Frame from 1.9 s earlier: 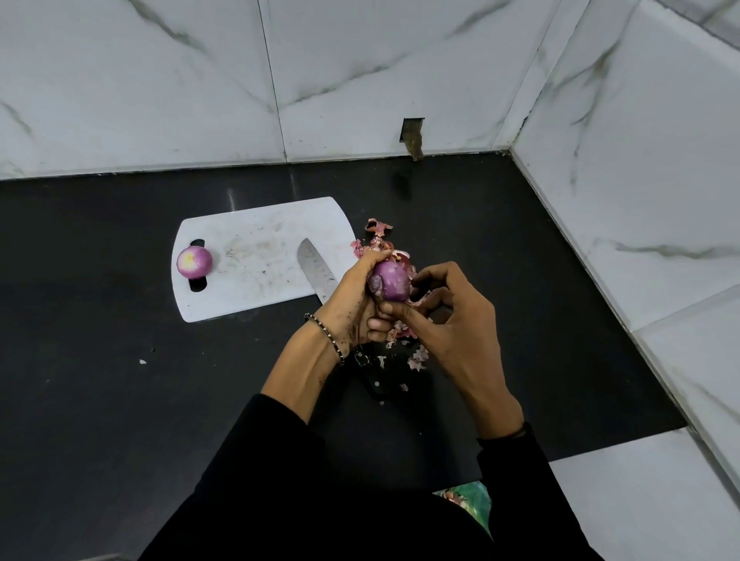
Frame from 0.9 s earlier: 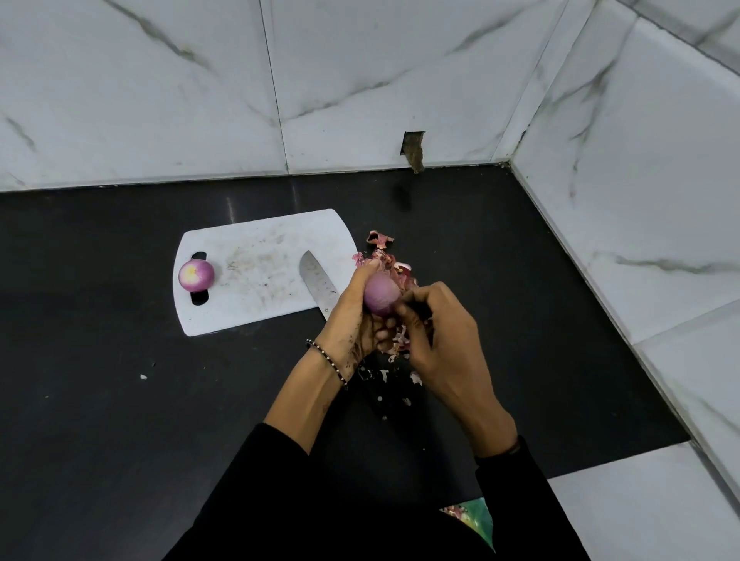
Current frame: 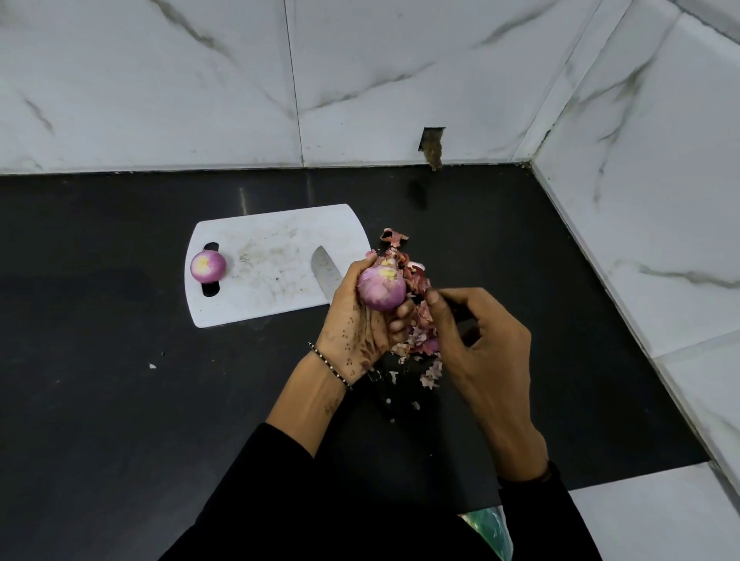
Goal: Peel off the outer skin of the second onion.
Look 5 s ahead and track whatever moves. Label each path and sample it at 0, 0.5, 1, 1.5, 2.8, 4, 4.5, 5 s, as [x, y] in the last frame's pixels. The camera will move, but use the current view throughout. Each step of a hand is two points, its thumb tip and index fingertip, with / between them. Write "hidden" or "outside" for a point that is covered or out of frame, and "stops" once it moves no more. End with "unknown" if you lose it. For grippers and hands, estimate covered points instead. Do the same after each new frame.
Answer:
red onion: [382, 288] [403, 305] [396, 314] [397, 315] [398, 312] [394, 327] [406, 322] [404, 333]
left hand: [379, 255]/[413, 294] [412, 259]/[408, 309] [411, 270]/[399, 310] [417, 277]/[402, 310] [405, 275]/[403, 311] [398, 278]/[402, 332] [419, 275]/[435, 301] [426, 293]/[428, 321]
right hand: [433, 300]/[434, 292] [388, 335]/[411, 299] [377, 339]/[397, 299] [380, 343]/[403, 303] [415, 326]/[419, 309] [386, 356]/[399, 310] [388, 347]/[416, 299] [395, 369]/[423, 320]

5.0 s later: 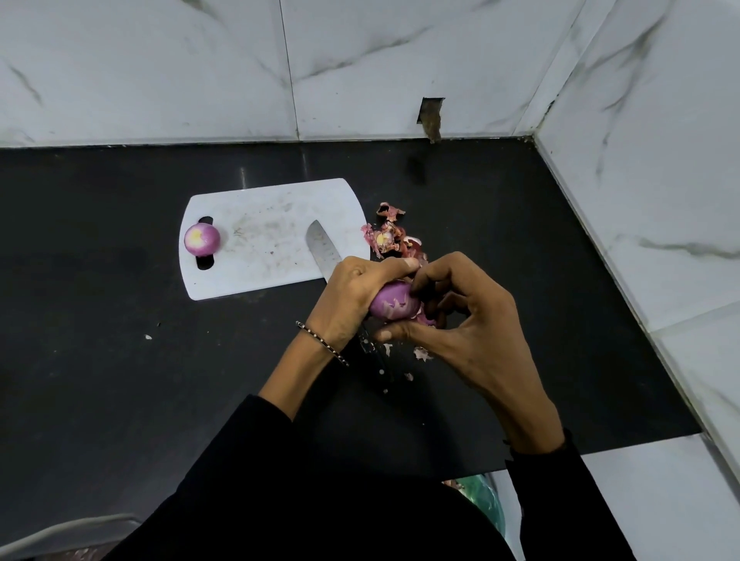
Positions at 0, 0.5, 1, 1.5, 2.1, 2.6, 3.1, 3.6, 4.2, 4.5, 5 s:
red onion: [394, 301] [392, 290] [389, 294] [387, 292] [382, 288] [379, 291] [381, 288] [384, 287] [391, 294] [383, 287] [392, 292]
left hand: [416, 259]/[419, 289] [411, 254]/[405, 290] [402, 262]/[402, 287] [401, 263]/[405, 282] [399, 263]/[401, 285] [394, 247]/[398, 280] [381, 242]/[396, 306] [386, 245]/[395, 292] [388, 246]/[393, 258] [384, 228]/[380, 275] [392, 252]/[392, 261]
right hand: [383, 334]/[413, 287] [382, 316]/[415, 295] [378, 322]/[404, 285] [373, 318]/[407, 276] [371, 312]/[405, 294] [404, 289]/[401, 277] [420, 303]/[408, 288] [421, 297]/[420, 277] [380, 322]/[398, 282] [375, 313]/[402, 293] [380, 323]/[400, 285]

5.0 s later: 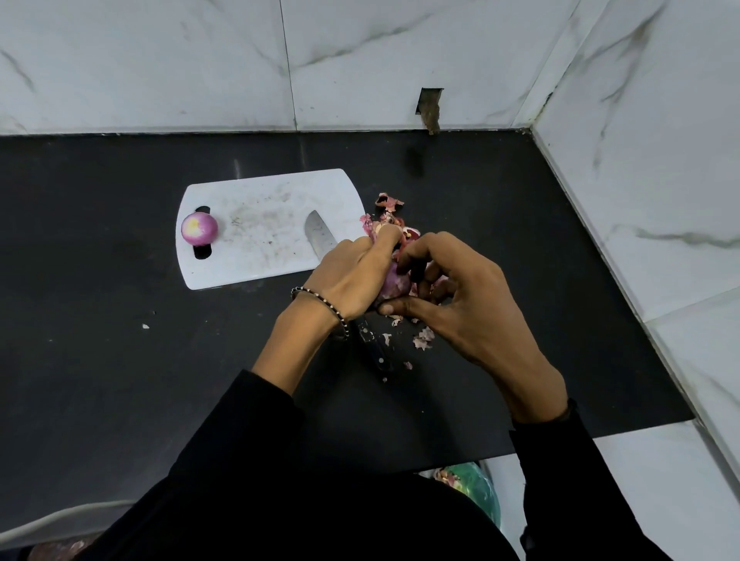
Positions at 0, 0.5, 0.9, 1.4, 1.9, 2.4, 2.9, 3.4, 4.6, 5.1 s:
red onion: [392, 280] [394, 285] [397, 291] [386, 289] [398, 297] [397, 295] [400, 296] [402, 299] [393, 310] [391, 317]
left hand: [393, 239]/[392, 248] [392, 232]/[398, 256] [402, 233]/[386, 279] [391, 239]/[400, 302] [401, 245]/[410, 314] [403, 241]/[405, 313] [394, 254]/[398, 270] [412, 235]/[413, 322] [415, 272]/[400, 328] [413, 285]/[411, 328]
right hand: [382, 309]/[401, 271] [387, 309]/[418, 279] [413, 296]/[414, 276] [431, 302]/[428, 283] [420, 289]/[421, 263] [425, 285]/[434, 258] [413, 295]/[420, 266] [439, 285]/[433, 276] [403, 327]/[419, 293] [399, 330]/[413, 309]

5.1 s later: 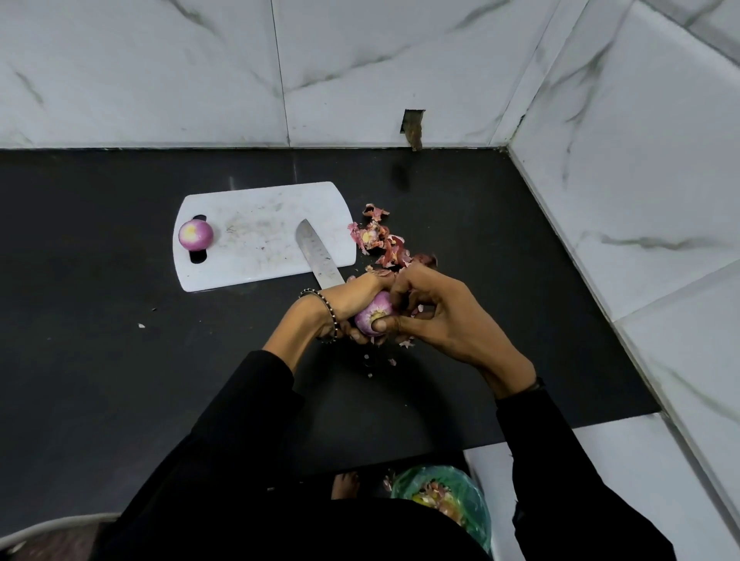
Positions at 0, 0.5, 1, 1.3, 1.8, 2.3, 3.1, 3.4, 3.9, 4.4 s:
red onion: [375, 312] [367, 311] [355, 293] [360, 290] [367, 285] [369, 279] [369, 274] [370, 275] [367, 274] [359, 282]
left hand: [395, 283]/[394, 323] [391, 274]/[381, 310] [366, 262]/[371, 308] [371, 257]/[373, 296] [375, 245]/[381, 272] [370, 222]/[391, 277] [365, 226]/[375, 261] [357, 231]/[365, 243] [366, 227]/[373, 267] [355, 253]/[365, 261]
right hand: [380, 321]/[394, 302] [392, 302]/[384, 289] [394, 305]/[390, 297] [399, 298]/[395, 282] [376, 292]/[384, 267] [364, 300]/[371, 269] [361, 295]/[372, 265] [357, 297]/[367, 265] [359, 296]/[379, 274] [369, 284]/[364, 268]

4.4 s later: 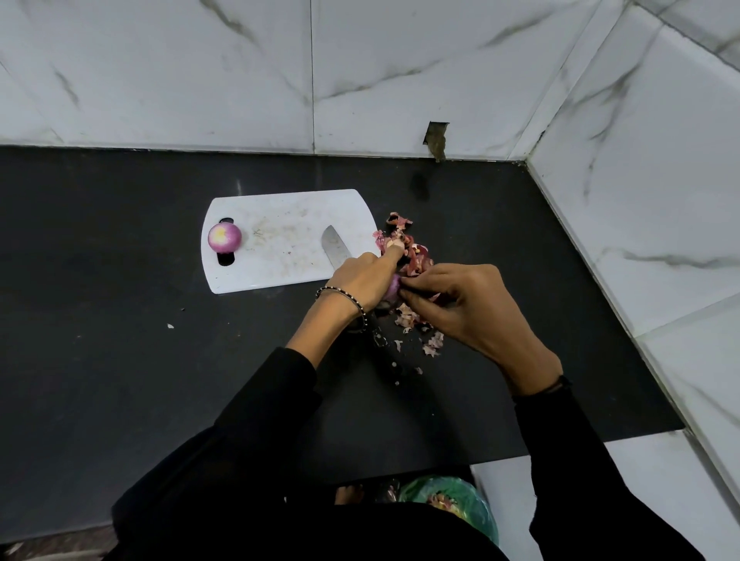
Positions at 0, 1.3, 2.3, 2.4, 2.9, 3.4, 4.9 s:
red onion: [388, 289] [387, 273] [414, 293] [408, 290] [406, 283] [411, 307] [413, 299]
left hand: [386, 261]/[394, 269] [395, 228]/[400, 283] [400, 242]/[431, 281] [394, 240]/[429, 281] [394, 229]/[424, 275] [423, 244]/[420, 305] [425, 249]/[435, 295]
right hand: [406, 292]/[401, 276] [432, 286]/[423, 271] [455, 213]/[401, 247] [458, 221]/[405, 250] [431, 276]/[430, 259] [432, 310]/[426, 300] [421, 318]/[434, 287]

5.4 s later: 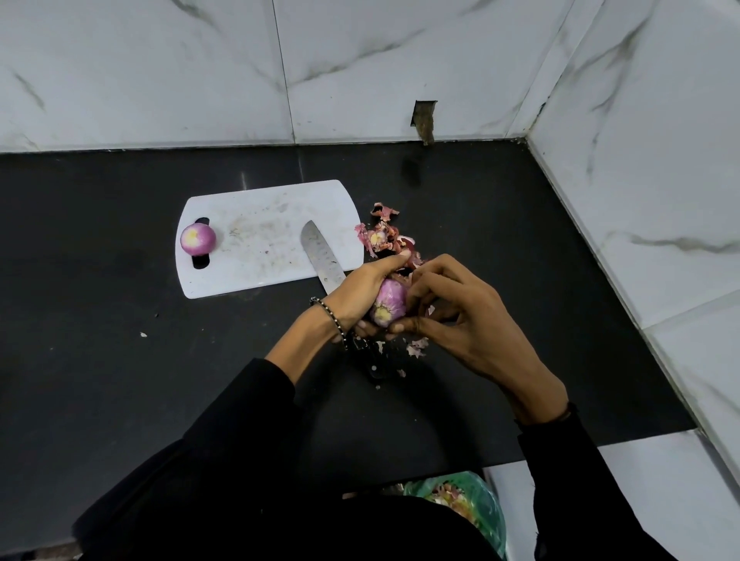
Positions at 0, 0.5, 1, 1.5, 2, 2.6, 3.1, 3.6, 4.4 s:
red onion: [387, 302] [394, 304] [402, 289] [396, 286] [407, 281] [406, 309] [401, 314] [392, 297] [393, 292]
left hand: [406, 248]/[398, 314] [405, 245]/[409, 310] [398, 237]/[397, 274] [402, 233]/[419, 287] [406, 232]/[415, 283] [407, 262]/[423, 288] [403, 262]/[430, 292] [378, 259]/[401, 297] [385, 232]/[409, 280]
right hand: [398, 324]/[409, 305] [407, 316]/[425, 288] [421, 295]/[436, 271] [446, 280]/[444, 279] [453, 255]/[443, 234] [454, 216]/[400, 246] [437, 216]/[409, 253] [428, 252]/[409, 262] [418, 289]/[435, 258]

